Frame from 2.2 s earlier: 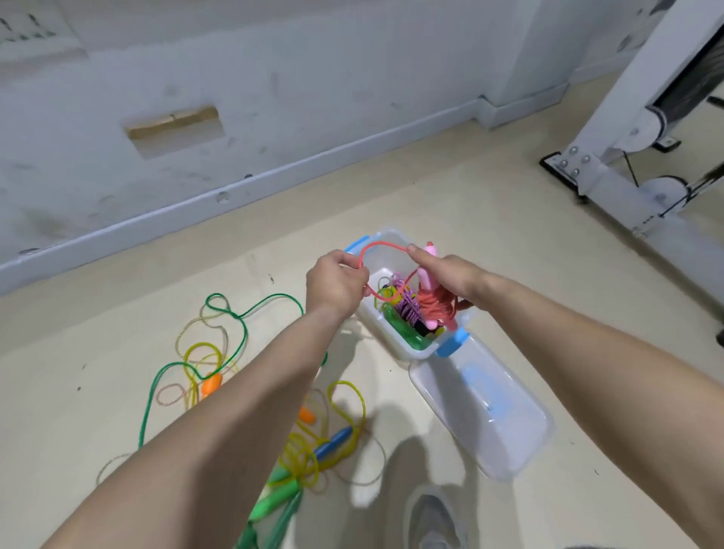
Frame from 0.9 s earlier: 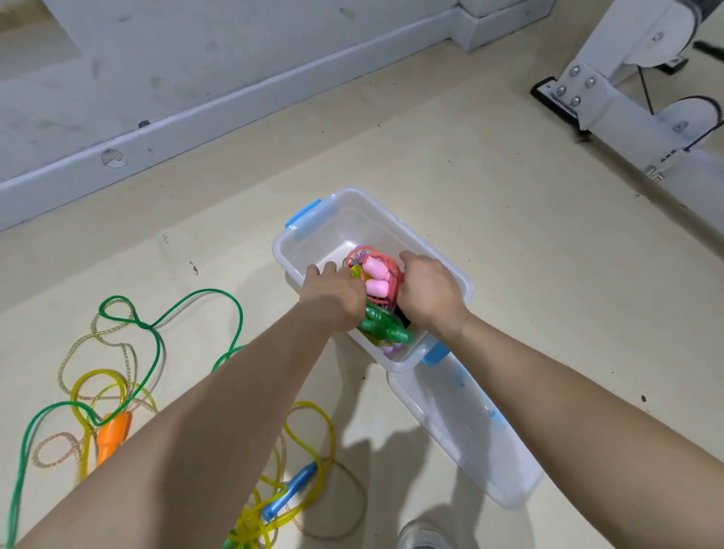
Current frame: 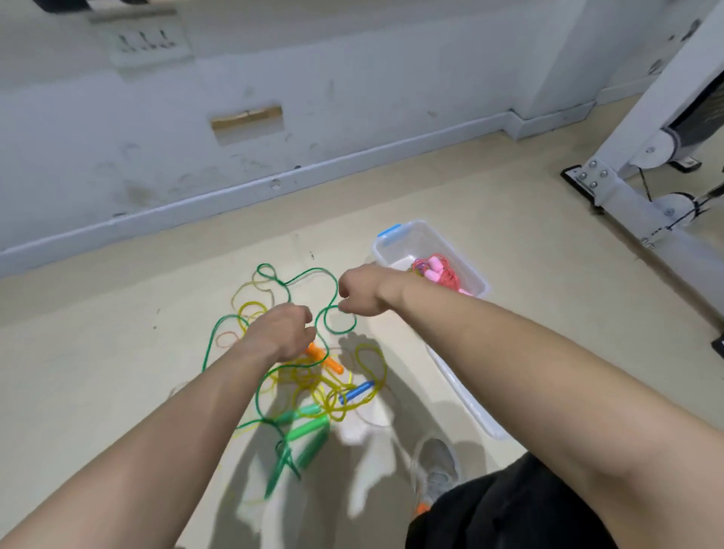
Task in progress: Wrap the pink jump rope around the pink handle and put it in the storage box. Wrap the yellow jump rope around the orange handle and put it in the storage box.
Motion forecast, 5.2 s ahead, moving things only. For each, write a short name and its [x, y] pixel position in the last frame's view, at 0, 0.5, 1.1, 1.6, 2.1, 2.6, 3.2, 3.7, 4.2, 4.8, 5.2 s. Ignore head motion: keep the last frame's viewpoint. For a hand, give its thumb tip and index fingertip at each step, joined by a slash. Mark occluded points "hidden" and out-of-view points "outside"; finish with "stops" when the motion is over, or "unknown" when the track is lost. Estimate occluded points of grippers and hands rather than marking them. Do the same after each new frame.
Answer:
yellow jump rope with orange handles: [322, 379] [322, 379] [313, 378] [275, 334] [255, 307] [225, 279] [198, 299] [264, 310] [245, 277] [321, 363] [326, 353]
left hand: [312, 324]/[309, 315] [281, 413]/[278, 403] [314, 407]/[304, 374] [223, 352]/[225, 360] [293, 351]/[269, 318] [158, 270]/[181, 299] [131, 307]/[133, 315] [265, 357]/[273, 344] [240, 304]/[240, 302] [267, 405]/[271, 393] [320, 392]/[326, 413]
right hand: [340, 300]/[350, 299] [336, 382]/[337, 377] [307, 373]/[317, 383] [269, 294]/[268, 311] [194, 264]/[192, 299] [283, 351]/[244, 362] [286, 411]/[295, 407] [255, 300]/[252, 314] [250, 231]/[245, 251] [286, 325]/[283, 337] [296, 294]/[292, 305]

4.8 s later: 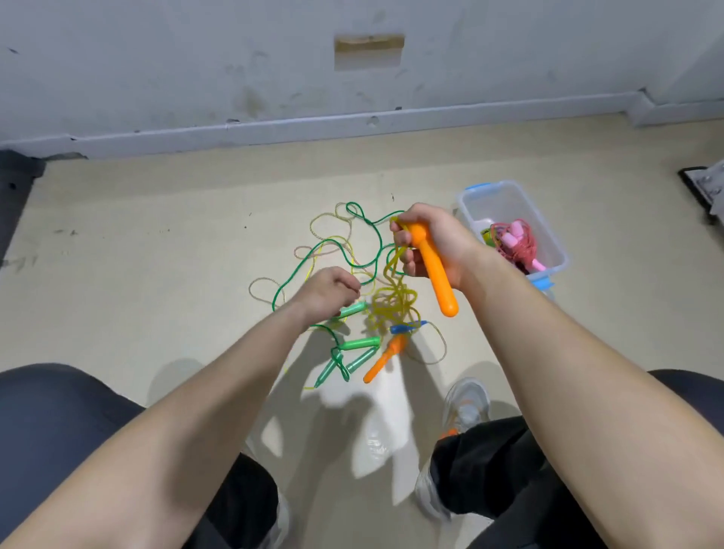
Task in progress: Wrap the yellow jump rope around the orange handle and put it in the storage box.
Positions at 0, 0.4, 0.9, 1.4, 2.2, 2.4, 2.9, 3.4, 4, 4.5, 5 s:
yellow jump rope with orange handles: [402, 277] [404, 268] [400, 296] [400, 314] [359, 295] [338, 301] [309, 332] [293, 265] [348, 254] [318, 228] [281, 228]
left hand: [353, 296]/[357, 288] [394, 304]/[393, 323] [351, 316]/[351, 317] [386, 361]/[387, 366] [342, 286]/[357, 299] [328, 273]/[347, 292] [322, 324]/[320, 340] [239, 227]/[247, 238] [376, 255]/[351, 250] [303, 203]/[311, 210] [241, 201]/[238, 203]
right hand: [398, 222]/[394, 230] [409, 200]/[403, 208] [414, 309]/[410, 311] [386, 361]/[386, 361] [365, 284]/[350, 295] [341, 285]/[339, 289] [350, 331]/[334, 288] [402, 271]/[407, 294] [368, 137]/[367, 168] [403, 261]/[379, 257] [395, 315]/[395, 314]

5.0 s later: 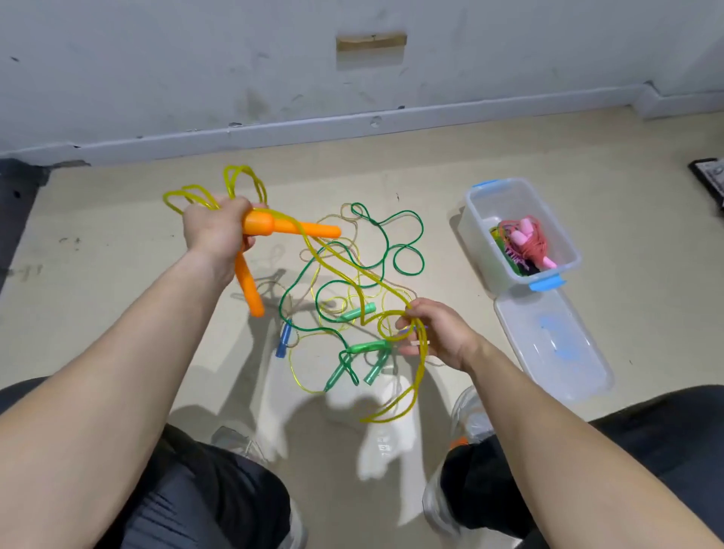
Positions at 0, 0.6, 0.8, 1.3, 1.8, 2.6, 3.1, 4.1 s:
yellow jump rope with orange handles: [288, 230] [290, 258] [293, 262] [292, 266] [295, 278] [352, 272] [341, 287] [361, 339]
left hand: [247, 203]/[245, 205] [238, 227]/[237, 229] [235, 232]/[235, 233] [232, 241]/[231, 246] [230, 242]/[227, 247] [357, 257]/[338, 260] [352, 261]/[348, 262] [375, 301]/[402, 320]
right hand: [406, 317]/[407, 316] [423, 288]/[435, 298] [452, 301]/[465, 302] [463, 282]/[459, 303] [454, 284]/[467, 311] [346, 286]/[371, 292] [346, 278]/[344, 290] [388, 286]/[389, 282]

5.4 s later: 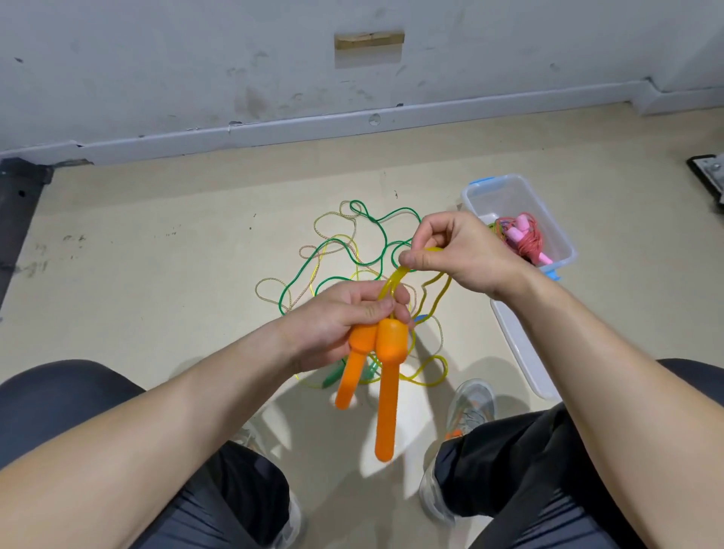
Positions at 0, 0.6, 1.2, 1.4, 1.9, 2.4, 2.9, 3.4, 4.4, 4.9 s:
yellow jump rope with orange handles: [382, 334] [337, 298] [343, 309] [340, 302] [328, 290] [341, 274] [345, 283] [355, 280] [320, 258] [343, 293]
left hand: [399, 305]/[406, 302] [328, 260]/[341, 256] [364, 285]/[364, 265] [352, 269]/[353, 249] [327, 250]/[325, 234] [345, 238]/[336, 231] [343, 221]/[332, 223] [366, 253]/[342, 231] [333, 229]/[333, 211] [364, 283]/[363, 239]
right hand: [389, 255]/[413, 255] [343, 305]/[350, 302] [350, 301]/[364, 313] [347, 288]/[358, 303] [345, 297]/[331, 313] [342, 304]/[337, 276] [335, 308]/[329, 308] [335, 305]/[336, 303] [348, 317]/[354, 331] [366, 293]/[373, 298]

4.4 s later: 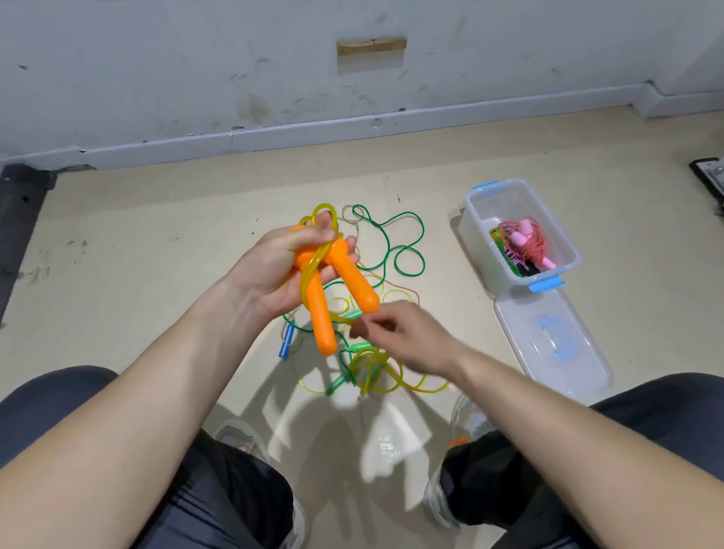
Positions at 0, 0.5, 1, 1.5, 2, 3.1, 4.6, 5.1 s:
yellow jump rope with orange handles: [326, 266] [349, 301] [357, 302] [365, 309] [361, 310] [365, 320] [364, 331] [360, 332]
left hand: [339, 237]/[339, 220] [371, 292]/[369, 247] [373, 301]/[372, 260] [373, 323]/[388, 287] [370, 317]/[375, 283] [374, 329]/[380, 289] [381, 338]/[397, 305] [377, 334]/[394, 290]
right hand: [354, 325]/[359, 339] [372, 301]/[379, 306] [380, 275]/[383, 277] [371, 299]/[376, 296] [376, 282]/[383, 293] [388, 297]/[386, 295] [401, 306]/[400, 274] [386, 307]/[371, 299]

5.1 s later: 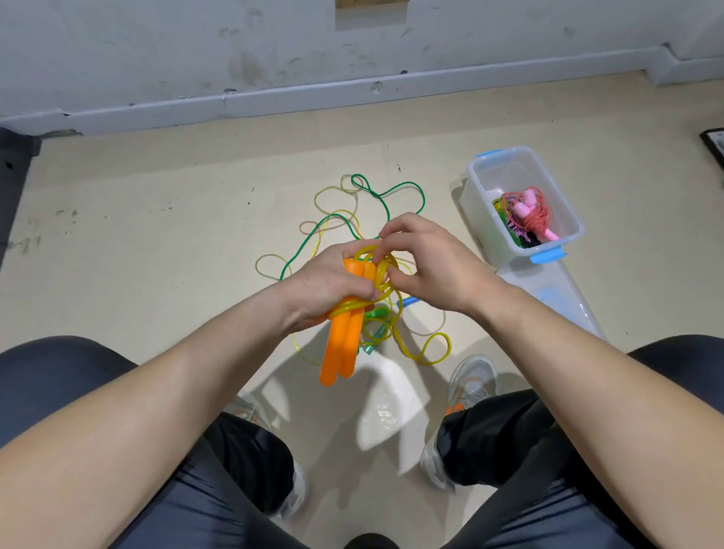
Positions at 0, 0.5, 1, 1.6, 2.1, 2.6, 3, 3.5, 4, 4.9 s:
yellow jump rope with orange handles: [360, 297] [369, 307] [366, 307] [350, 296] [356, 301] [366, 302] [357, 294] [347, 284] [319, 269] [307, 264]
left hand: [378, 298]/[396, 254] [367, 326]/[384, 290] [367, 318]/[381, 280] [357, 303]/[357, 263] [372, 309]/[374, 268] [368, 328]/[378, 274] [356, 312]/[362, 261] [343, 298]/[347, 247] [312, 275]/[303, 227] [290, 265]/[277, 223]
right hand: [387, 272]/[371, 264] [379, 287]/[383, 291] [377, 310]/[375, 297] [360, 286]/[370, 278] [384, 282]/[393, 278] [391, 303]/[399, 300] [382, 292]/[390, 289] [371, 298]/[392, 294] [369, 297]/[375, 303] [375, 300]/[341, 272]

